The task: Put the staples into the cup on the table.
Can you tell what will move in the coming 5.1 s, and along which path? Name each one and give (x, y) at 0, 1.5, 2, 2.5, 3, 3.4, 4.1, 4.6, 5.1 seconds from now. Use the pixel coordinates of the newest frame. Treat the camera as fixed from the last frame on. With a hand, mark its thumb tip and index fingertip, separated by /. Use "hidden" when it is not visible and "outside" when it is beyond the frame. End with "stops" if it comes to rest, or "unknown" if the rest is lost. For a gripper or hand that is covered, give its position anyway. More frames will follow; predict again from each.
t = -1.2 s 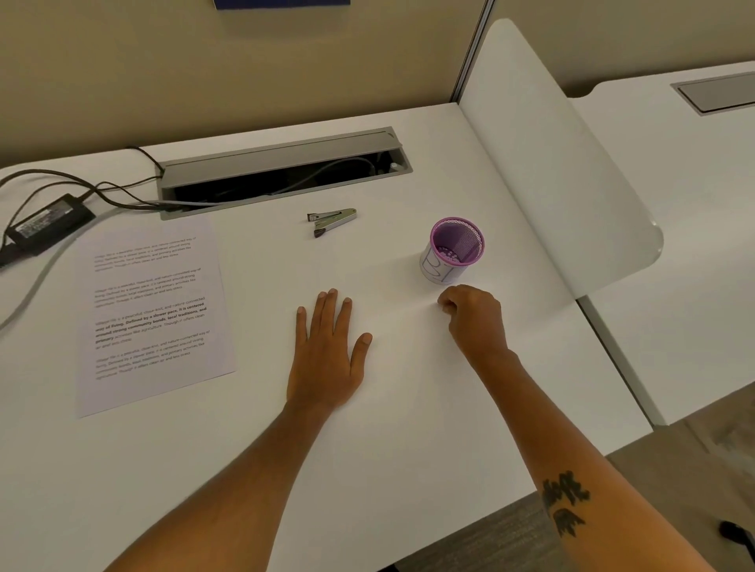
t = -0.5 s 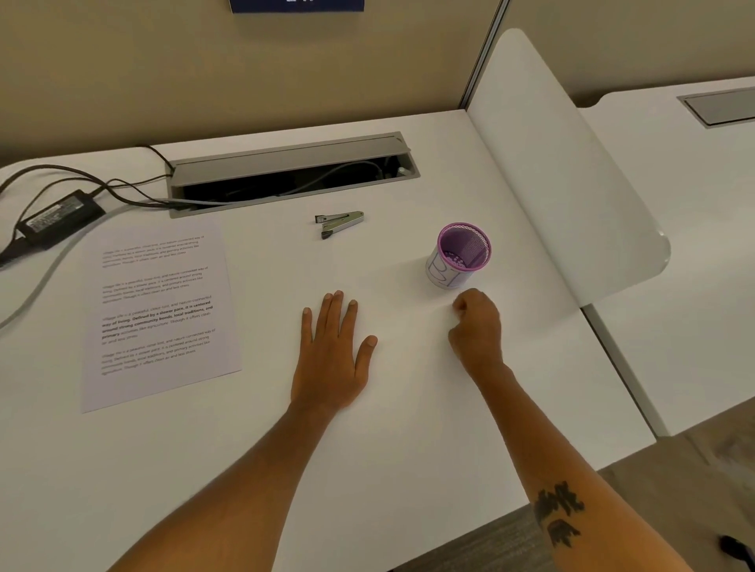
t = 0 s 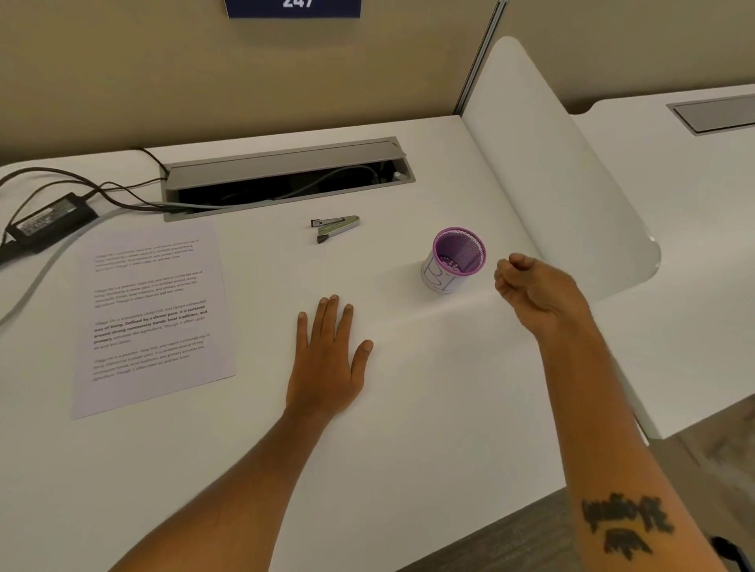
small metal staple: hidden hidden (444, 318) (444, 316) (491, 274) (470, 238) hidden hidden hidden
right hand: (497, 274)/(507, 263) (449, 319)/(452, 322) (453, 321)/(450, 328) (448, 319)/(452, 321) (493, 278)/(503, 293) (480, 243)/(474, 249) (461, 321)/(461, 322) (455, 326)/(446, 326) (457, 323)/(451, 328)

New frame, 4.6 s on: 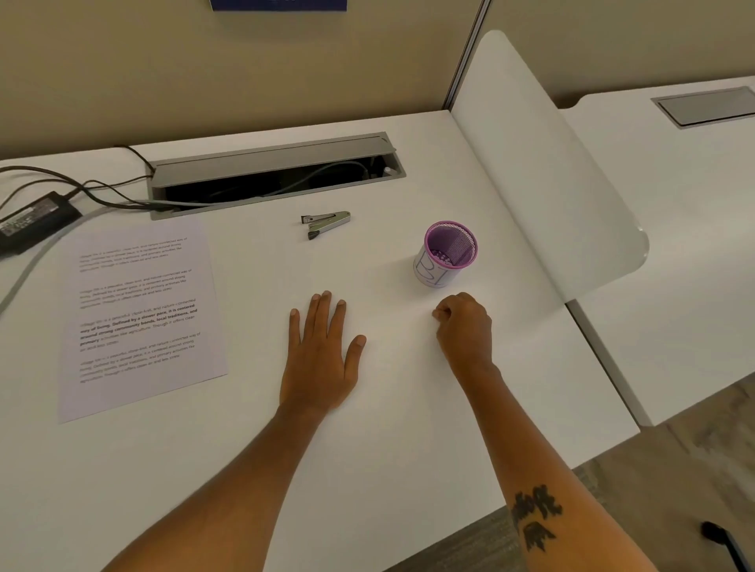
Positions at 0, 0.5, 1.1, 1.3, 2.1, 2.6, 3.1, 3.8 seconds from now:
small metal staple: hidden hidden hidden hidden (439, 314) (450, 309) (462, 234) (458, 238)
right hand: (448, 320)/(439, 320) (450, 317)/(444, 322) (465, 305)/(457, 311) (457, 313)/(450, 314) (450, 330)/(444, 324) (468, 326)/(457, 317) (476, 240)/(468, 240) (471, 242)/(464, 238)

